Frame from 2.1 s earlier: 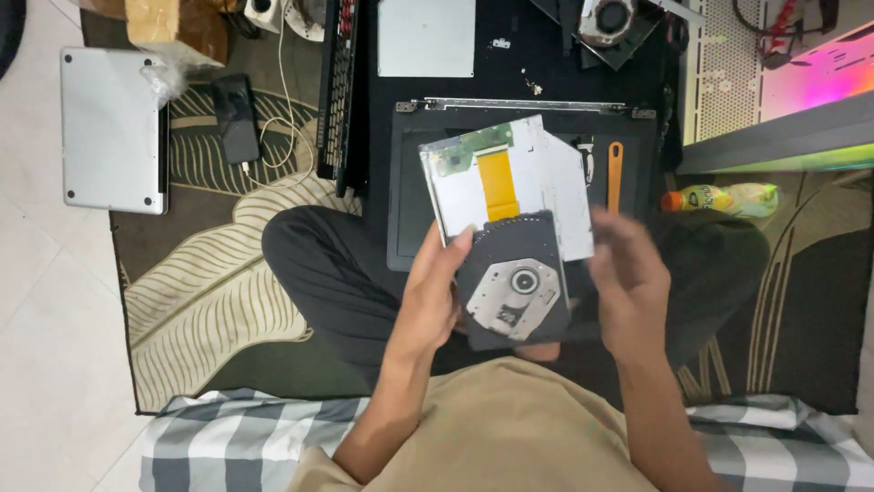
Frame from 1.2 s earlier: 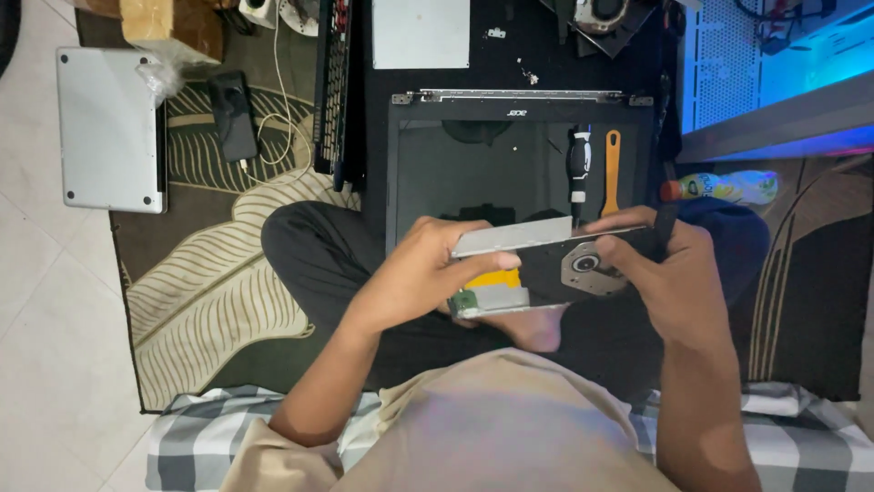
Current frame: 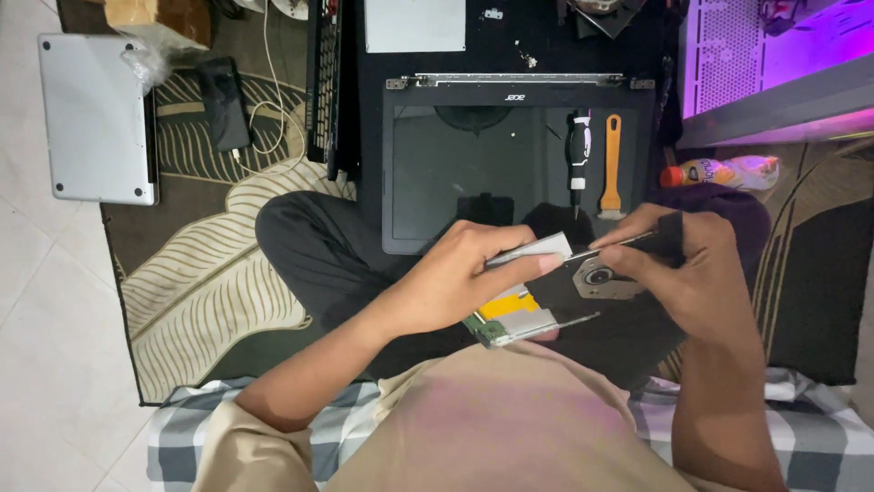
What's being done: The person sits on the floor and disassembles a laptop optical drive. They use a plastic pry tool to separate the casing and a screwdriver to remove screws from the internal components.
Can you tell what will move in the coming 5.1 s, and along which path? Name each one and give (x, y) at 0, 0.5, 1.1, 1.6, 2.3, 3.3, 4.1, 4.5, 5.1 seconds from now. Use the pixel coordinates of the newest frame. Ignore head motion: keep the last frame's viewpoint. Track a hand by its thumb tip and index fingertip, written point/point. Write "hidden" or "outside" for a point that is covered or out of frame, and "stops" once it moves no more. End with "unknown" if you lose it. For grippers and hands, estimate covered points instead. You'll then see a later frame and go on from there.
laptop optical drive: (567, 280) (566, 280) (557, 272) (562, 273) (553, 274) (513, 201) (527, 199) stops
left hand: (551, 265)/(516, 280) (552, 257)/(521, 278) (550, 244)/(561, 248) (550, 248)/(544, 270) (546, 245)/(533, 267) (529, 215)/(509, 199) (535, 200)/(515, 166) (540, 198)/(517, 162) (553, 219)/(508, 166)
right hand: (600, 248)/(597, 247) (601, 249)/(598, 249) (570, 245)/(581, 242) (584, 248)/(593, 246) (568, 250)/(570, 239) (559, 201)/(548, 198) (578, 203)/(566, 188) (565, 217)/(565, 188) (556, 197)/(555, 193)

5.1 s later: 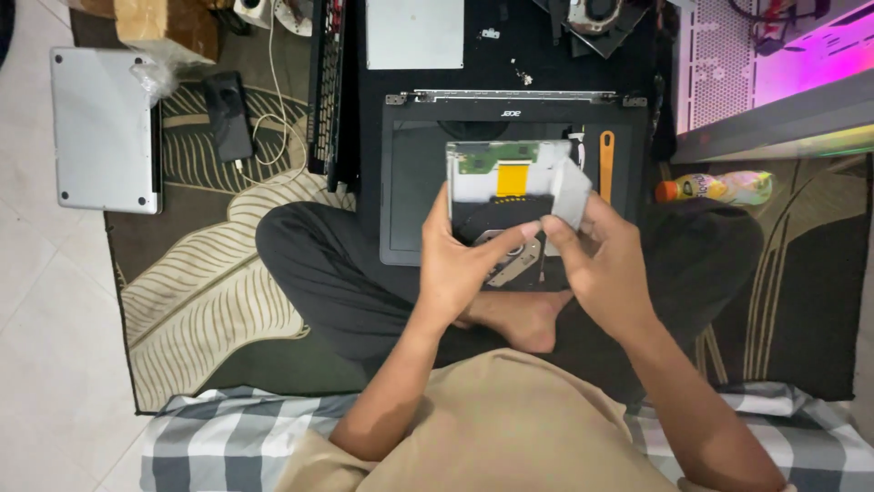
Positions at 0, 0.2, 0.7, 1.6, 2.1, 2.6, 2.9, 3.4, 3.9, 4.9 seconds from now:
laptop optical drive: (512, 212) (507, 203) (520, 210) (524, 208) (525, 210) (523, 212) (520, 213) (475, 222) (479, 234) (490, 231)
orange plastic pry tool: (606, 167) (606, 167) (606, 167) (606, 167) (606, 167) (606, 167) (606, 167) (603, 167) (630, 163) (682, 190)
left hand: (541, 231)/(498, 180) (528, 217)/(491, 172) (514, 207)/(506, 187) (518, 230)/(510, 196) (514, 226)/(508, 192) (511, 227)/(505, 195) (519, 240)/(505, 197) (472, 244)/(457, 200) (470, 255)/(457, 200) (475, 243)/(461, 192)
right hand: (544, 209)/(543, 205) (525, 218)/(534, 201) (549, 204)/(543, 213) (544, 220)/(545, 211) (548, 216)/(548, 216) (543, 219)/(541, 223) (538, 227)/(538, 220) (596, 182)/(621, 193) (630, 173)/(628, 187) (664, 193)/(666, 177)

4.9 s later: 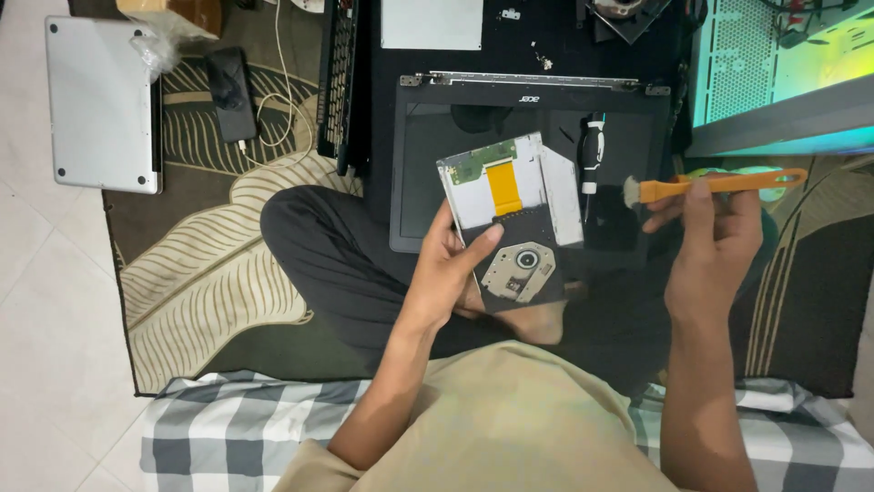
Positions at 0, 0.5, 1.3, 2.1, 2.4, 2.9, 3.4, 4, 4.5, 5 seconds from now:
laptop optical drive: (511, 221) (510, 215) (529, 220) (524, 221) (532, 222) (538, 223) (545, 237) (537, 206) (544, 178) (548, 179)
orange plastic pry tool: (713, 184) (698, 192) (641, 259) (705, 253) (722, 252) (733, 246) (727, 184) (756, 228) (585, 257) (532, 224)
left hand: (496, 232)/(481, 180) (504, 246)/(478, 179) (432, 211)/(467, 182) (412, 212)/(461, 190) (413, 216)/(444, 187) (416, 218)/(445, 190) (434, 224)/(478, 215) (424, 224)/(470, 201) (440, 215)/(478, 183) (444, 219)/(488, 186)
right hand: (696, 187)/(698, 170) (694, 190)/(692, 180) (581, 266)/(621, 268) (635, 241)/(673, 263) (652, 249)/(692, 262) (663, 245)/(700, 254) (665, 187)/(697, 201) (757, 227)/(723, 208) (562, 245)/(561, 254) (531, 247)/(511, 224)

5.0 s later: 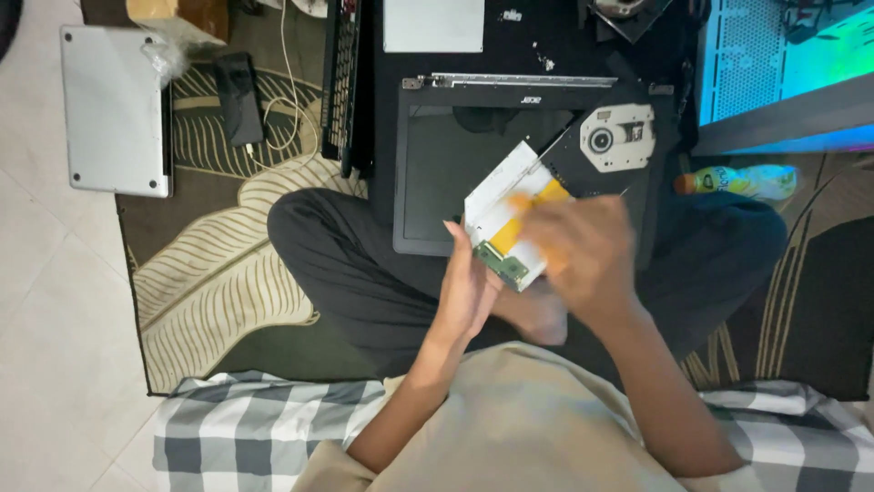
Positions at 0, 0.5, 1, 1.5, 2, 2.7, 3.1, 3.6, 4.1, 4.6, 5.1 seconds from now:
laptop optical drive: (552, 180) (549, 183) (555, 182) (547, 170) (547, 168) (546, 166) (547, 153) (539, 151) (544, 151) (580, 158) (620, 171)
orange plastic pry tool: (535, 225) (539, 223) (505, 231) (530, 209) (555, 207) (605, 229) (602, 228) (598, 226) (552, 244) (746, 212) (753, 207)
left hand: (448, 221)/(492, 188) (442, 221)/(481, 190) (446, 213)/(494, 187) (446, 215)/(485, 183) (442, 215)/(500, 183) (432, 212)/(485, 169) (447, 227)/(476, 177) (421, 212)/(478, 174) (425, 204)/(497, 169) (428, 222)/(496, 185) (514, 264)/(499, 194)
right hand: (534, 248)/(514, 226) (544, 230)/(522, 219) (498, 236)/(490, 240) (509, 210)/(507, 217) (547, 198)/(529, 201) (588, 218)/(581, 232) (574, 229)/(561, 236) (586, 218)/(576, 219) (536, 248)/(531, 243) (731, 192)/(716, 184) (678, 191)/(715, 199)

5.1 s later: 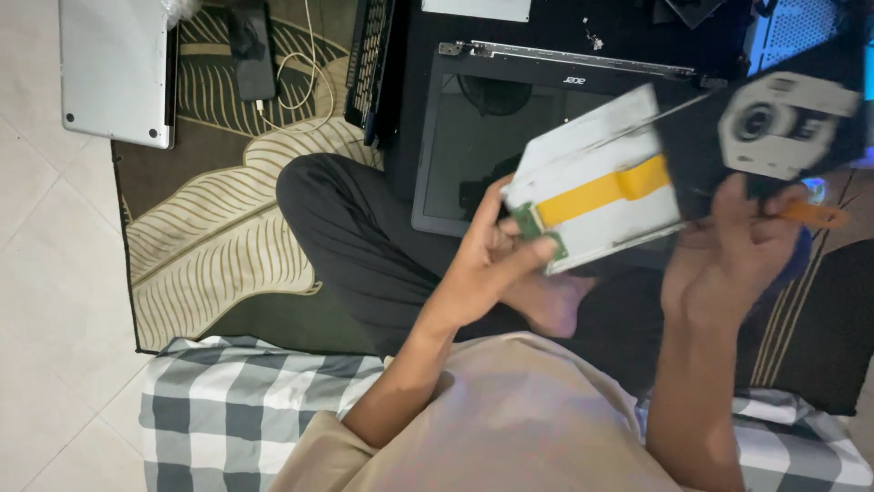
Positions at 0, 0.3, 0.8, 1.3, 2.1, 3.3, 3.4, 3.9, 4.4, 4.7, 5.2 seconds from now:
laptop optical drive: (676, 161) (708, 199) (634, 176) (560, 184) (500, 195) (541, 196) (538, 193) (516, 192) (518, 191) stops
orange plastic pry tool: (808, 213) (846, 248) (760, 217) (709, 242) (681, 175) (653, 158) stops
black and white screwdriver: (676, 175) (676, 175) (676, 175) (676, 175) (676, 175) (774, 196) (728, 203) (509, 148) (499, 151) (509, 169) (505, 160)
left hand: (551, 250)/(540, 175) (560, 272)/(545, 209) (525, 250)/(510, 200) (459, 234)/(441, 188) (415, 240)/(400, 197) (451, 227)/(448, 181) (451, 226)/(448, 178) (444, 220)/(443, 184) (445, 222)/(433, 179) stops
right hand: (729, 190)/(770, 202) (767, 227)/(792, 230) (686, 203)/(720, 213) (684, 221)/(685, 236) (615, 212)/(657, 180) (714, 205)/(712, 185) (684, 210)/(737, 164) (579, 167)/(666, 134) (580, 158)/(676, 137) (584, 179)/(674, 157) (588, 185)/(679, 167)

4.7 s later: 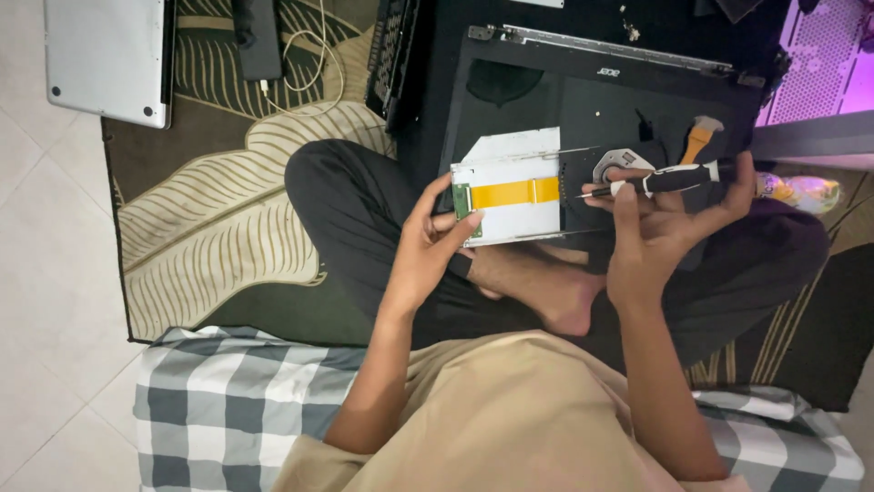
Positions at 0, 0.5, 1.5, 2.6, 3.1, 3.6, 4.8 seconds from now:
black and white screwdriver: (662, 182) (671, 188) (499, 156) (514, 235) (491, 251) (458, 248) (485, 253)
left hand: (476, 219)/(459, 171) (478, 220)/(460, 172) (474, 215)/(449, 171) (474, 239)/(474, 205) (500, 249)/(508, 240) (449, 229)/(455, 228) (476, 230)/(487, 228)
right hand: (628, 179)/(733, 161) (633, 186)/(741, 171) (481, 177)/(537, 133) (540, 272)/(525, 236) (537, 287)/(542, 300) (658, 124)/(648, 127) (648, 115)/(661, 114)

